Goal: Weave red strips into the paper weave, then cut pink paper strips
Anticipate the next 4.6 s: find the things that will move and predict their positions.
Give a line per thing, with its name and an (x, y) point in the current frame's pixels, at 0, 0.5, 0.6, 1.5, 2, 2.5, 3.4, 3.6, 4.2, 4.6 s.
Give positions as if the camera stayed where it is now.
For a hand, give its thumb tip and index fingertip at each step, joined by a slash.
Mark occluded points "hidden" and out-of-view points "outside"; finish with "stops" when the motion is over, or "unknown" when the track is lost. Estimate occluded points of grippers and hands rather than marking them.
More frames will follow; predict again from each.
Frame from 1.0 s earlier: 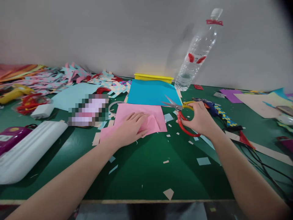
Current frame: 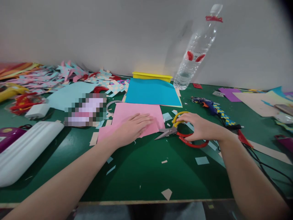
scissors with red and yellow handles: (179, 131) (178, 133) (177, 133) (168, 134) (167, 136) (162, 138) (177, 130) (178, 129) (173, 133) (175, 133)
wide pink paper strip: (130, 130) (130, 130) (129, 130) (129, 130) (129, 130) (129, 130) (137, 129) (138, 129) (142, 128) (143, 127)
left hand: (144, 128)/(155, 122) (141, 130)/(157, 127) (141, 129)/(157, 126) (139, 127)/(155, 123) (140, 127)/(155, 125) (141, 126)/(155, 125) (146, 129)/(153, 128) (145, 129)/(150, 128) (143, 127)/(152, 127) (147, 131)/(154, 126)
right hand: (184, 139)/(176, 123) (185, 140)/(176, 125) (183, 141)/(175, 126) (175, 141)/(166, 129) (174, 143)/(164, 131) (170, 147)/(160, 135) (184, 135)/(175, 126) (185, 135)/(176, 125) (178, 141)/(170, 128) (182, 140)/(173, 127)

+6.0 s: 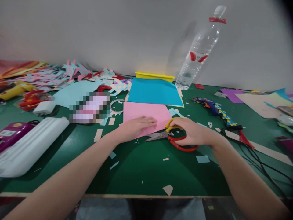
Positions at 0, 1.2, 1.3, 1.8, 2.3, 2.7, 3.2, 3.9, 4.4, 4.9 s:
scissors with red and yellow handles: (170, 135) (160, 137) (160, 140) (164, 140) (169, 136) (167, 137) (166, 136) (157, 137) (153, 142) (160, 144)
left hand: (146, 127)/(157, 125) (144, 124)/(154, 123) (144, 124)/(154, 123) (143, 121)/(152, 120) (138, 120)/(150, 118) (138, 120)/(150, 118) (137, 120)/(149, 118) (140, 120)/(150, 120) (143, 120)/(151, 120) (139, 117)/(149, 116)
right hand: (177, 140)/(168, 130) (166, 145)/(160, 134) (167, 146)/(159, 135) (172, 146)/(164, 135) (174, 144)/(168, 132) (173, 143)/(167, 133) (172, 143)/(166, 132) (162, 145)/(156, 131) (161, 149)/(152, 134) (171, 148)/(160, 135)

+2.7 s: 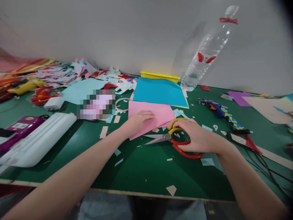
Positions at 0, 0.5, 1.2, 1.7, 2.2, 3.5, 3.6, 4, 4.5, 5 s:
scissors with red and yellow handles: (172, 137) (171, 137) (162, 137) (158, 141) (165, 144) (195, 112) stops
narrow pink paper strip: hidden hidden hidden hidden hidden (167, 124) (168, 123) (165, 120) (188, 98) (181, 104)
wide pink paper strip: (151, 122) (151, 122) (150, 123) (149, 123) (150, 122) (158, 122) (159, 122) (160, 120) (158, 122) (159, 125)
left hand: (143, 119)/(154, 117) (142, 119)/(154, 118) (145, 120)/(155, 119) (147, 119)/(155, 119) (144, 116)/(154, 115) (153, 127)/(156, 112) (151, 121)/(152, 107) (138, 104)/(141, 102) (145, 119)/(145, 110) (147, 125)/(149, 114)
right hand: (178, 144)/(172, 133) (177, 144)/(171, 133) (167, 145)/(160, 131) (165, 149)/(157, 134) (175, 148)/(165, 135) (178, 119)/(176, 119) (180, 117)/(176, 118) (185, 114)/(181, 114) (189, 109)/(187, 108) (185, 113)/(183, 113)

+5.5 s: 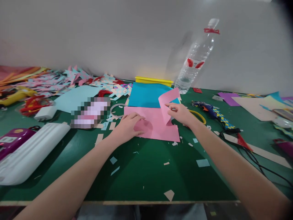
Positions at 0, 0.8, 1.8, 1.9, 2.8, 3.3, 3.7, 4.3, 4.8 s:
scissors with red and yellow handles: (196, 117) (196, 117) (185, 116) (185, 116) (192, 103) (160, 131) (160, 133) (161, 130) (163, 130)
narrow pink paper strip: (167, 103) hidden (153, 101) stops
wide pink paper strip: (155, 129) (153, 127) (152, 124) (152, 124) (152, 123) (152, 123) (152, 121) (154, 118) (154, 119)
left hand: (143, 131)/(145, 120) (139, 124)/(142, 122) (139, 120)/(138, 112) (138, 120)/(137, 111) (137, 114)/(136, 116) (138, 113)/(138, 118) (138, 114)/(138, 118) (141, 117)/(138, 118) (141, 118)/(139, 118)

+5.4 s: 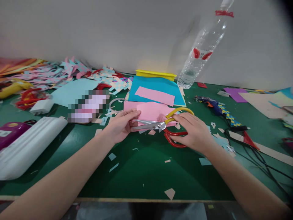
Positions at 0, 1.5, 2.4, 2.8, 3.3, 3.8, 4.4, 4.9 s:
scissors with red and yellow handles: (166, 126) (185, 106) (192, 109) (203, 113) stops
wide pink paper strip: (155, 114) (155, 117) (156, 119) (155, 119) (159, 99) (140, 113) (136, 114) (147, 120)
left hand: (140, 113)/(139, 114) (140, 116)/(137, 107) (146, 128)/(143, 113) (147, 127)/(149, 113) (136, 104)/(129, 91) (138, 112)/(143, 108) (141, 108)/(148, 111) (153, 125)/(154, 120)
right hand: (170, 134)/(172, 118) (185, 116)/(188, 106) (194, 113)/(200, 107) (169, 118)/(165, 108) (167, 104)/(165, 106) (158, 117)/(158, 116) (152, 137)/(137, 126) (155, 124)/(153, 113)

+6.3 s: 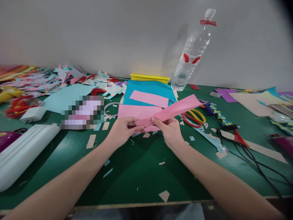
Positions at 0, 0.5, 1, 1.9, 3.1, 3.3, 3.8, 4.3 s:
wide pink paper strip: (167, 113) (167, 113) (166, 113) (165, 113) (158, 112) (159, 112) (159, 112) (172, 109)
left hand: (146, 126)/(145, 124) (145, 125)/(146, 125) (144, 124)/(144, 129) (143, 124)/(142, 133) (141, 122)/(140, 127) (141, 122)/(140, 128) (139, 121)/(136, 128) (145, 121)/(144, 128)
right hand: (154, 119)/(154, 117) (155, 118)/(156, 116) (155, 118)/(155, 116) (155, 118)/(156, 116) (180, 100)/(180, 106) (181, 100)/(180, 106) (191, 96)/(185, 102) (146, 123)/(148, 131)

